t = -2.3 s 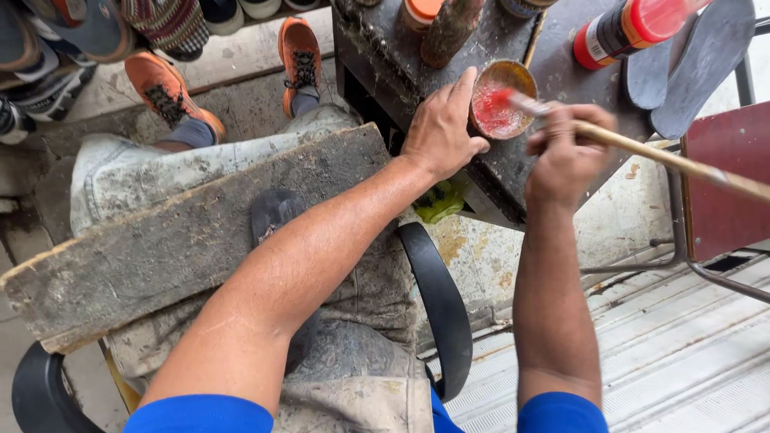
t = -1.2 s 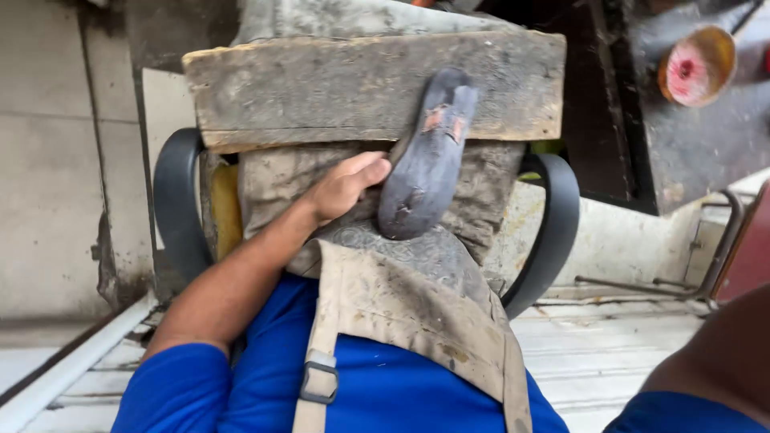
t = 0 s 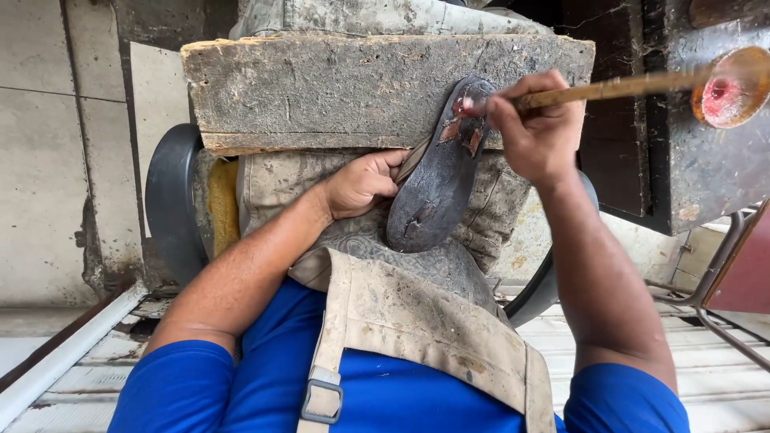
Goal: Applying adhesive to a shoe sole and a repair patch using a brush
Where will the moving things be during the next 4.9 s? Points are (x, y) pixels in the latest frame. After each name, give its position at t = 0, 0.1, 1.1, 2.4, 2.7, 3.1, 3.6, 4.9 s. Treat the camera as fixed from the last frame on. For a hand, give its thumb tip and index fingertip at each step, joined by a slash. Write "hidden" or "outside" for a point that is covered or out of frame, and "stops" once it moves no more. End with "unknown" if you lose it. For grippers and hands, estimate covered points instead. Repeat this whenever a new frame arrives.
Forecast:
long wooden-handled glue brush: (602, 90) (632, 69) (629, 84) (638, 91) (625, 73) (600, 45) (581, 62) (629, 114)
left hand: (401, 200)/(432, 165) (408, 195)/(432, 165) (417, 182)/(434, 159) (415, 175)/(433, 155) stops
right hand: (493, 100)/(513, 99) (515, 81)/(535, 83) (511, 84)/(527, 82) (529, 84)/(552, 88) (497, 73)/(521, 70) (484, 80)/(501, 78) (466, 110)/(484, 108) (509, 120)/(525, 126)

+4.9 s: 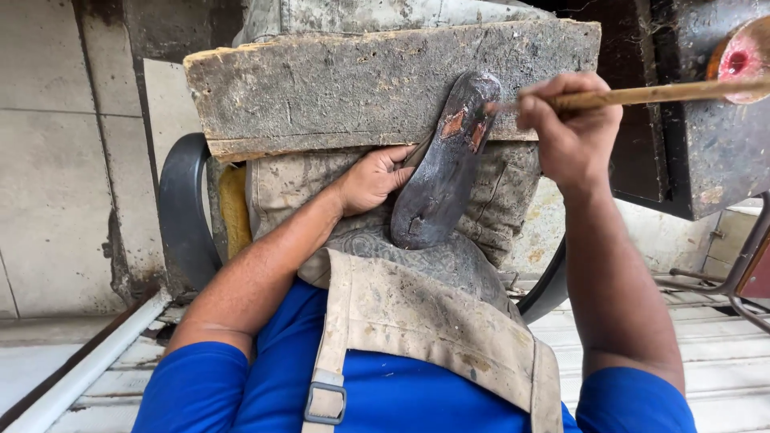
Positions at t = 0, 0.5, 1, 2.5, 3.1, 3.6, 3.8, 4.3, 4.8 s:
long wooden-handled glue brush: (632, 95) (639, 86) (621, 54) (633, 38) (615, 80) (604, 121) (636, 99) (601, 70) (615, 107)
right hand: (508, 110)/(524, 115) (494, 141)/(506, 144) (515, 83)/(530, 81) (480, 51)/(509, 46) (504, 136)/(518, 138) (487, 158)/(503, 154) (514, 112)/(537, 109) (495, 105)/(513, 108) (487, 167)/(505, 166)

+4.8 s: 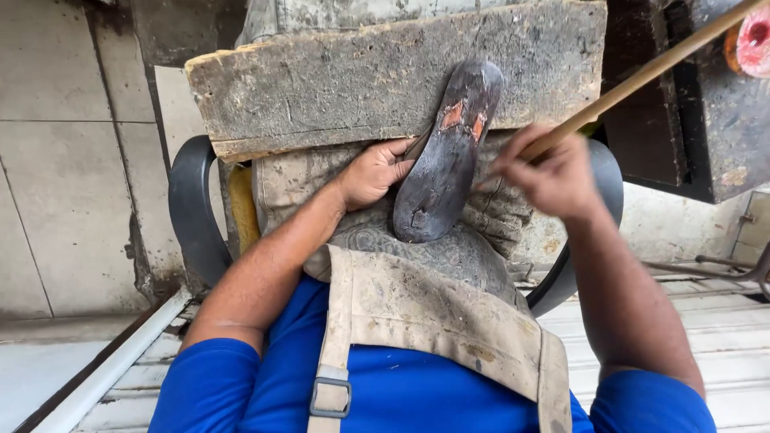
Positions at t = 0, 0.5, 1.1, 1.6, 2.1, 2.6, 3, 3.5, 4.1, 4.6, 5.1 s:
long wooden-handled glue brush: (620, 93) (650, 79) (623, 19) (565, 47) (581, 85) (624, 59) (513, 63) (628, 102) (572, 110) (563, 152) (579, 115)
left hand: (423, 164)/(434, 141) (419, 168)/(434, 146) (419, 168)/(434, 145) (418, 168)/(434, 146) (420, 166)/(432, 141) (437, 167)/(446, 141) (452, 175)/(448, 162) (429, 157)/(440, 144) stops
right hand: (490, 159)/(507, 158) (532, 79)/(554, 83) (480, 43)/(501, 41) (466, 101)/(482, 102) (466, 111)/(482, 111) (528, 145)/(537, 144) (514, 162)/(504, 140) (521, 132)/(540, 118) (455, 126)/(471, 125) (433, 161)/(449, 164) (446, 136)/(461, 136)

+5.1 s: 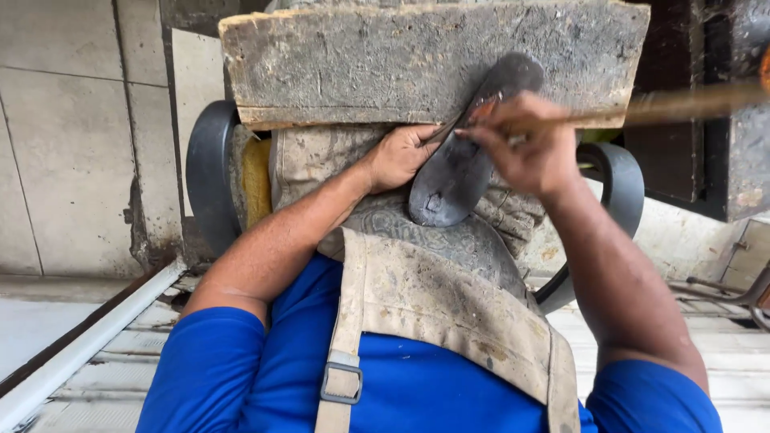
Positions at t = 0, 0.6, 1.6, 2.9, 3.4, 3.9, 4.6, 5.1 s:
long wooden-handled glue brush: (620, 113) (638, 141) (660, 126) (623, 184) (466, 154) (465, 162) (464, 172) (464, 172)
dark sandal with worn sole: (472, 142) (472, 145) (469, 146) (472, 140) outside (443, 211) outside outside
left hand: (452, 145)/(464, 133) (447, 147)/(462, 137) (444, 147)/(459, 137) (453, 145)/(465, 131) (320, 16)/outside (465, 163)/(499, 155) (320, 14)/(368, 20) (332, 75)/(353, 56)
right hand: (479, 123)/(495, 124) (529, 135)/(535, 148) (523, 128)/(533, 132) (503, 199)/(518, 200) (505, 230)/(507, 193) (546, 221)/(520, 214) outside outside

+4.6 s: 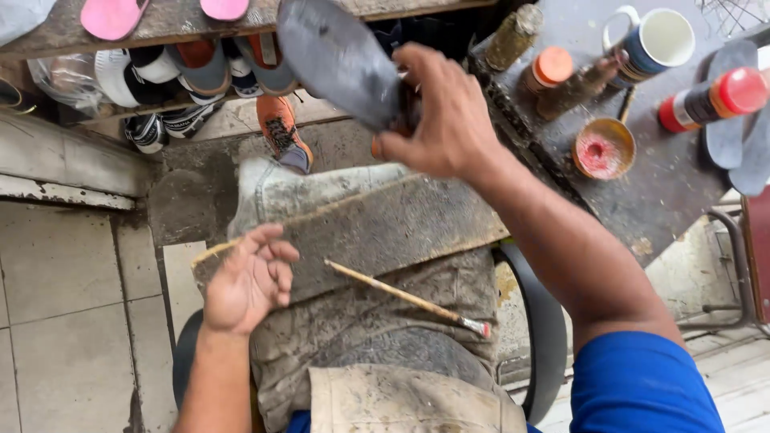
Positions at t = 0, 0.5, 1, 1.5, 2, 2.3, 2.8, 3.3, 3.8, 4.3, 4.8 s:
dark sandal with worn sole: (349, 63) outside outside outside hidden hidden hidden hidden hidden hidden hidden
pink and black repair patch: (225, 6) (225, 6) (225, 6) outside (331, 149) (391, 219) (391, 226) (388, 221) stops
left hand: (241, 245)/(279, 233) (263, 274)/(282, 249) (255, 89)/(241, 67) outside (312, 181)/(302, 126) (355, 243)/(369, 207) (369, 255)/(372, 212) (384, 261)/(354, 210) (365, 282)/(336, 244) (385, 308)/(377, 287) (440, 270)/(429, 252)
right hand: (390, 136)/(397, 61) outside outside outside (374, 193)/(380, 170) (440, 190)/(455, 162) (464, 186)/(478, 169) (535, 203)/(542, 190) (542, 213)/(551, 196) (509, 245)/(525, 225) (485, 291)/(462, 240)

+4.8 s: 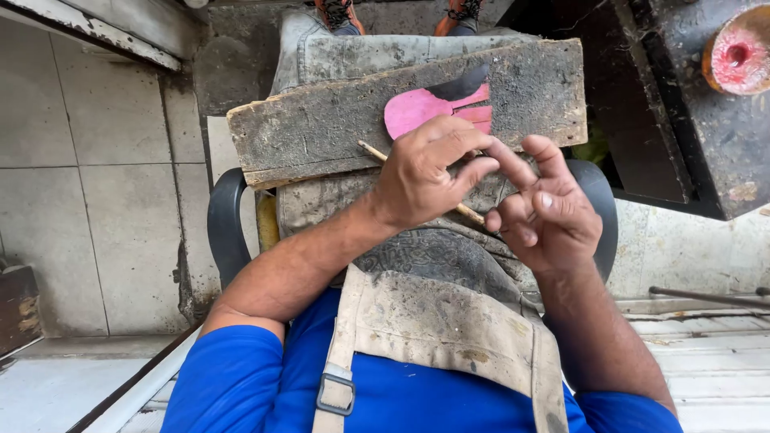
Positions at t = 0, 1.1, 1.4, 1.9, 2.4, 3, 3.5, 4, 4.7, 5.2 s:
long wooden-handled glue brush: (451, 202) outside outside outside outside outside outside (744, 41) (601, 87) (613, 85)
pink and black repair patch: (438, 106) (438, 106) (438, 106) (438, 106) (438, 106) (438, 106) (438, 106) (438, 121) stops
left hand: (496, 167)/(489, 143) (543, 107)/(548, 43) (695, 131)/(744, 19) (736, 108)/outside (722, 110)/(753, 11) (716, 131)/(743, 4) (620, 147)/(664, 39) (417, 160)/(401, 99) (412, 166)/(394, 124) (412, 166)/(392, 126)
right hand: (542, 201)/(530, 140) outside outside outside outside outside outside (738, 56)/(715, 47) (502, 80)/(527, 79) (510, 64)/(530, 66)

